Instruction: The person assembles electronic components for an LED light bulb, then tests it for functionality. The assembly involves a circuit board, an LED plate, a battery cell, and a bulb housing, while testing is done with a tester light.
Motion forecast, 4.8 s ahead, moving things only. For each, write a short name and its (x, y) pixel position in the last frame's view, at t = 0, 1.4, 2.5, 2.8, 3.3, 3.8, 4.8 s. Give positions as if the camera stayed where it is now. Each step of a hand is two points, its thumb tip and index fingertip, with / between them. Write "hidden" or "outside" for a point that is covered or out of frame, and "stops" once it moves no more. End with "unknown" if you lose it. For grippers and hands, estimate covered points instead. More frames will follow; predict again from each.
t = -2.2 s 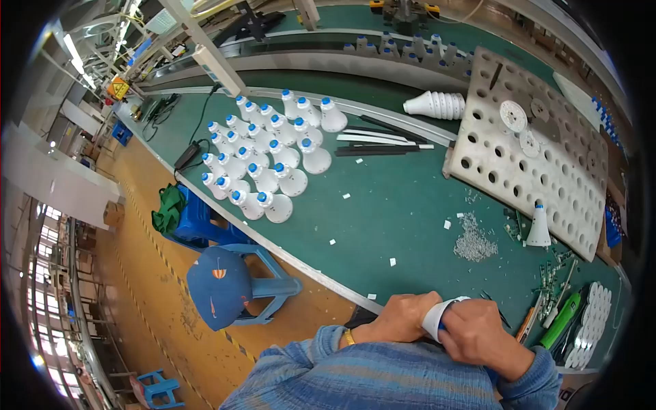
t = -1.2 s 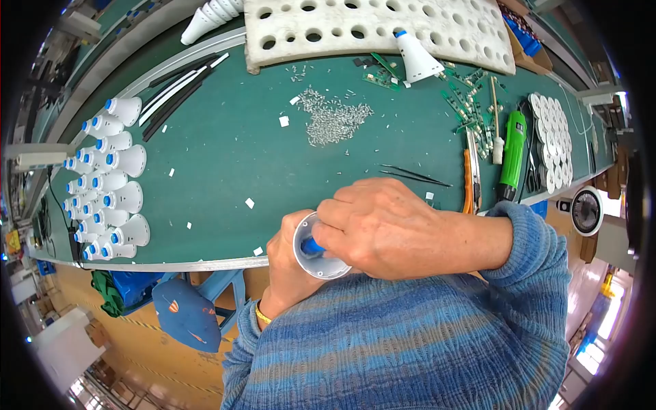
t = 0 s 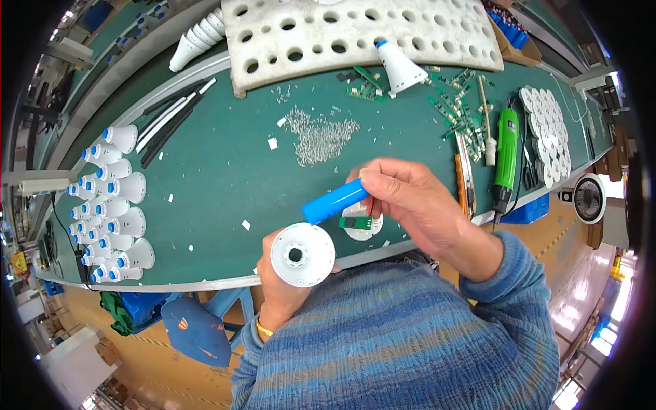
white bulb housing: (302, 255) (186, 264) stops
blue battery cell: (336, 201) (328, 250) (324, 201) (331, 179) (367, 173) (388, 156) (369, 180)
green circuit board: (356, 221) (299, 254) (308, 215) (321, 188) (341, 167) (340, 168) (332, 177)
round white LED plate: (363, 224) (363, 224) (340, 159) (355, 139) (365, 142) (366, 143) (356, 151)
left hand: (338, 262)/(292, 231) (306, 271)/(312, 254) (311, 240)/(310, 208) (323, 216)/(327, 183) (335, 190)/(340, 167) (334, 191)/(336, 166) (325, 193)/(332, 171)
right hand: (368, 171)/(360, 195) (373, 232)/(372, 202) (347, 172)/(348, 140) (351, 147)/(350, 127) (365, 153)/(360, 132) (366, 151)/(359, 133) (362, 163)/(355, 150)

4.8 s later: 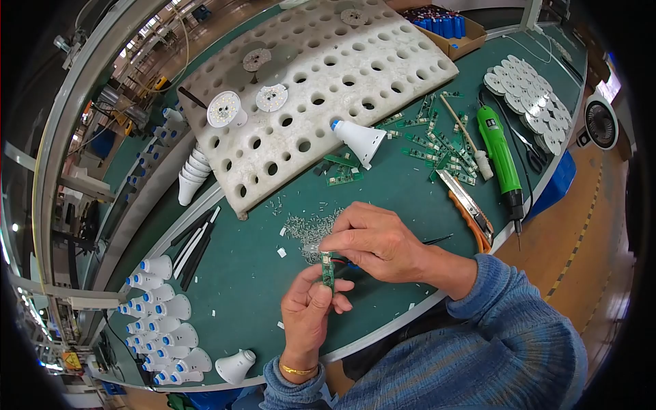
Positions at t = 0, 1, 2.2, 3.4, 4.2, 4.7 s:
left hand: (323, 287)/(327, 264) (331, 285)/(321, 259) stops
right hand: (344, 251)/(327, 246) (338, 281)/(340, 266) (336, 280)/(338, 266) (336, 279)/(331, 263) (336, 278)/(335, 264) (332, 276)/(345, 264)

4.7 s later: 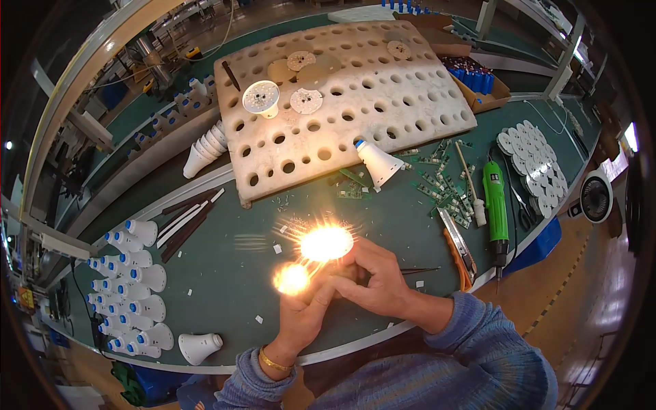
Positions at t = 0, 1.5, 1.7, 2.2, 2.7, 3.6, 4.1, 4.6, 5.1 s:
round white LED plate: (326, 243) (323, 233) (323, 235) (318, 243) (318, 246) (319, 252) (319, 263) stops
left hand: (331, 290)/(325, 263) (324, 281)/(318, 258) (328, 283)/(321, 260) (331, 291)/(318, 261) (332, 295)/(318, 265) (332, 290)/(328, 266) (320, 284)/(323, 273) (312, 277)/(314, 271) (315, 282)/(315, 275)
right hand: (331, 280)/(347, 271) (341, 257)/(342, 256) (341, 262)/(341, 266) (339, 271)/(341, 274) (337, 272)/(341, 274) (335, 271)/(341, 274) (331, 287)/(325, 280) (334, 289)/(336, 287) (330, 289)/(323, 281)

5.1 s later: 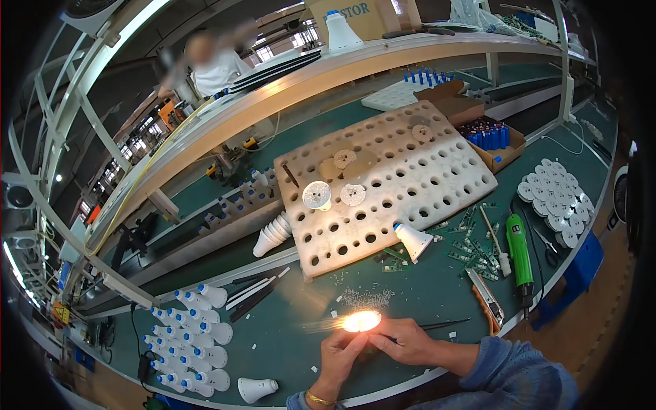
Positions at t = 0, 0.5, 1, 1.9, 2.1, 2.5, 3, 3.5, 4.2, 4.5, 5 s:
blue battery cell: hidden (387, 340) (387, 339) (384, 341) (382, 341) (380, 344) (378, 344) (377, 345) (374, 344) (373, 348) (370, 341)
round white LED plate: (362, 321) (360, 322) (357, 323) (353, 324) (351, 323) (350, 322) (345, 321) (339, 320) (343, 316) (340, 312) (337, 308)
left hand: (362, 335)/(362, 330) (357, 333)/(362, 319) (352, 327)/(361, 316) (358, 333)/(357, 318) (355, 335)/(350, 321) (356, 332)/(352, 317) (351, 336)/(347, 317) (345, 331)/(344, 318) (346, 331)/(349, 324) (346, 326)/(349, 322) (341, 323)/(346, 317)
right hand: (373, 339)/(368, 334) (372, 342)/(373, 339) (371, 342)/(368, 337) (366, 349)/(362, 333) (365, 351)/(361, 334) (364, 353)/(359, 335) (364, 355)/(358, 337) (365, 355)/(357, 336) (368, 354)/(362, 335) (369, 351)/(361, 334) (360, 347)/(354, 329)

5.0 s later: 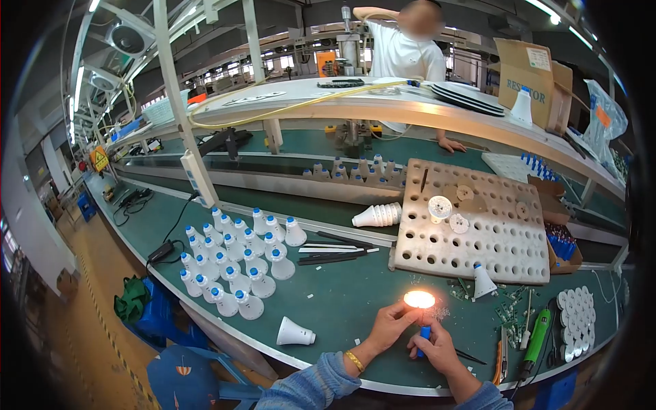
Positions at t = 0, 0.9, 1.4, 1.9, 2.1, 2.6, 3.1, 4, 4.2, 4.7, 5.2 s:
blue battery cell: (423, 339) (414, 332) (412, 333) stops
round white LED plate: (419, 299) (406, 292) stops
left hand: (416, 312)/(420, 310) (408, 305)/(410, 305) (407, 306)/(408, 308) (407, 304)/(410, 301) stops
right hand: (415, 340)/(416, 324) (402, 339)/(412, 311) (402, 342)/(412, 313) (400, 343)/(409, 313) (398, 345)/(407, 318) (399, 346)/(405, 325) (397, 349)/(401, 327) (398, 351)/(400, 327) (398, 351)/(400, 326) (397, 351)/(400, 331) (399, 347)/(400, 334)

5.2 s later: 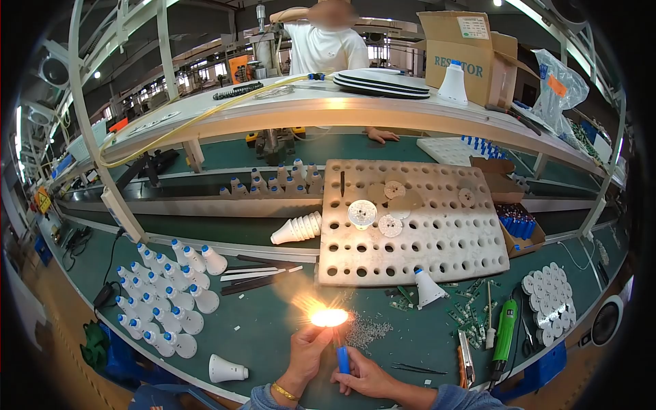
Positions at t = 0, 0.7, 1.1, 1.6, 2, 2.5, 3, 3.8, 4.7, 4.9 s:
blue battery cell: (343, 362) (343, 363) (344, 363) (345, 364) (344, 362) (344, 362) (348, 356) (335, 349) (336, 349) (340, 349)
round white LED plate: (329, 318) (331, 319) (332, 319) (333, 318) (332, 317) (334, 318) (333, 318) (315, 311) stops
left hand: (330, 331)/(335, 326) (331, 333)/(336, 322) (332, 332)/(337, 326) (333, 332)/(338, 330) (334, 330)/(339, 328) (334, 331)/(340, 327) (333, 330)/(340, 327) (316, 324)/(327, 323) stops
right hand: (335, 377)/(336, 361) (335, 379)/(336, 362) (335, 380)/(335, 360) (337, 381)/(338, 362) (337, 379)/(338, 345) (339, 377)/(337, 346) (338, 365)/(335, 354) (325, 343)/(323, 346) (326, 339)/(321, 329) (332, 345)/(328, 338)

